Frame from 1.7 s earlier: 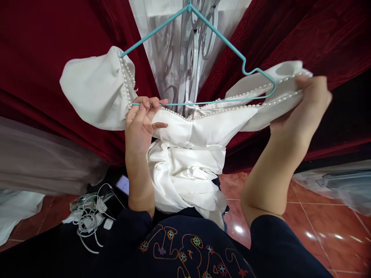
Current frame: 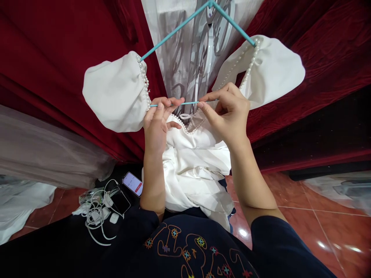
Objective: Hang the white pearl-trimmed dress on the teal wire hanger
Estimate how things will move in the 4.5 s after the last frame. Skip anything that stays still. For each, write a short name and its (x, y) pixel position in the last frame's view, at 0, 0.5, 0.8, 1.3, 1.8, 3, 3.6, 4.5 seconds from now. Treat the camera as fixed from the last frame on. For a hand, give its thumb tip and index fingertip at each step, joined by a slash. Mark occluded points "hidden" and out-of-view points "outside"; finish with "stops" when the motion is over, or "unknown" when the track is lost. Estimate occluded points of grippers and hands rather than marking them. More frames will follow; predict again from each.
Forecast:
white pearl-trimmed dress: (192, 154) (188, 155) (188, 155) (187, 153) (182, 155) (189, 156) (188, 163) (187, 160)
teal wire hanger: (193, 103) (192, 102) (193, 102) (194, 102) (192, 102) (183, 101) (195, 100) (206, 100)
left hand: (163, 101)/(169, 106) (135, 101)/(134, 103) (155, 93)/(133, 66) (89, 93)/(85, 79) (137, 113)/(137, 107) (124, 101)/(135, 105) (139, 110)/(143, 108) (87, 63)/(91, 38)
right hand: (197, 106)/(200, 103) (200, 103)/(202, 104) (201, 102)/(203, 103) (201, 102)/(204, 103) (199, 102)/(203, 102) (272, 102)/(276, 95) (238, 97)/(232, 101) (242, 99)/(236, 104)

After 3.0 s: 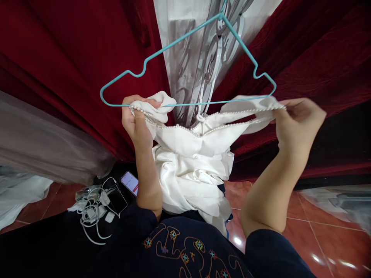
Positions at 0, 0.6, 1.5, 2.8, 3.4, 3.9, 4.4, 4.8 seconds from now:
white pearl-trimmed dress: (191, 158) (190, 165) (190, 161) (199, 164) (195, 157) (198, 156) (193, 161) (192, 158)
teal wire hanger: (190, 104) (201, 104) (211, 105) (222, 101) (204, 107) (201, 107) (195, 109) (198, 108)
left hand: (135, 100)/(143, 105) (148, 110)/(151, 109) (102, 62)/(109, 39) (170, 98)/(183, 93) (168, 99)/(168, 107) (170, 101)/(171, 109) (172, 102)/(174, 109) (160, 112)/(168, 110)
right hand: (274, 111)/(278, 105) (242, 104)/(237, 108) (246, 106)/(240, 111) (259, 121)/(279, 112) (338, 95)/(338, 103) (337, 32)/(341, 37) (199, 115)/(196, 111) (207, 110)/(202, 111)

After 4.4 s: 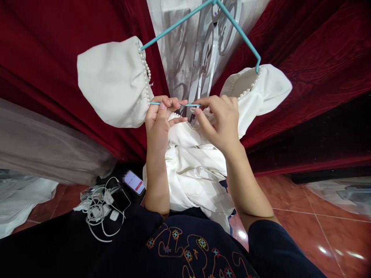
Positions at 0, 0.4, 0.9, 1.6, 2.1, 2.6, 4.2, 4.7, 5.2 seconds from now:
white pearl-trimmed dress: (192, 158) (191, 156) (190, 152) (192, 154) (191, 153) (191, 155) (187, 164) (201, 166) (196, 152)
teal wire hanger: (192, 105) (196, 103) (199, 100) (196, 100) (191, 99) (188, 99) (219, 101) (225, 97) (218, 102)
left hand: (168, 98)/(170, 106) (154, 109)/(163, 107) (94, 79)/(111, 65) (146, 100)/(150, 98) (139, 96)/(143, 100) (140, 100)/(145, 101) (138, 50)/(140, 19) (166, 100)/(170, 99) (156, 96)/(158, 106)
right hand: (197, 110)/(194, 107) (204, 104)/(200, 106) (207, 103)/(205, 104) (215, 104)/(211, 97) (267, 76)/(262, 63) (325, 105)/(325, 110) (234, 101)/(230, 102) (238, 100)/(235, 96) (345, 98)/(359, 95)

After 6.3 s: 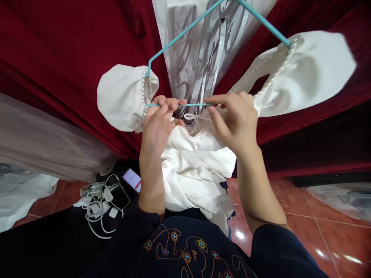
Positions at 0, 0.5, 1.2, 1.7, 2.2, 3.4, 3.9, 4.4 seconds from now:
left hand: (165, 102)/(168, 104) (132, 124)/(138, 124) (183, 130)/(158, 119) (177, 131)/(168, 131) (166, 148)/(155, 133) unknown

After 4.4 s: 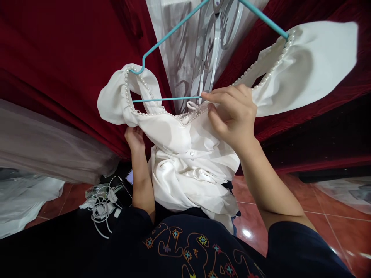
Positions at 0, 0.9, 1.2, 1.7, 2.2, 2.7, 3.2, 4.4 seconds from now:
white pearl-trimmed dress: (191, 156) (189, 154) (189, 156) (190, 155) (189, 155) (190, 159) (190, 166) (187, 161)
teal wire hanger: (199, 97) (198, 99) (196, 96) (200, 94) (199, 93) (203, 91) (205, 95) (206, 94)
left hand: (136, 118)/(142, 120) (108, 99)/(108, 92) (137, 106)/(134, 106) (154, 107)/(150, 110) (143, 100)/(138, 105) (142, 101)/(137, 99) (124, 114)/(121, 115) (110, 53)/(96, 43)
right hand: (212, 108)/(201, 99) (211, 109)/(200, 98) (211, 108)/(197, 96) (235, 88)/(232, 72) (271, 53)/(267, 43) (289, 105)/(285, 102) (236, 102)/(230, 98) (240, 100)/(232, 96)

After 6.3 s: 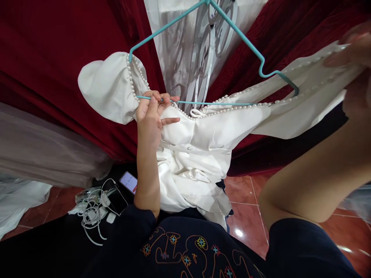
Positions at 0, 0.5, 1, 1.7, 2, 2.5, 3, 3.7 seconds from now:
white pearl-trimmed dress: hidden (193, 155) (191, 154) (189, 153) (185, 151) (186, 151) (186, 154) (191, 155)
teal wire hanger: (200, 103) (196, 104) (195, 103) (200, 102) (200, 101) (199, 102) (196, 101) (190, 100)
left hand: (161, 93)/(159, 99) (159, 95)/(156, 101) (164, 95)/(163, 103) (138, 85)/(125, 61) (100, 91)/(100, 85) (119, 80)/(119, 84) (144, 107)/(144, 103) (143, 97)/(141, 98)

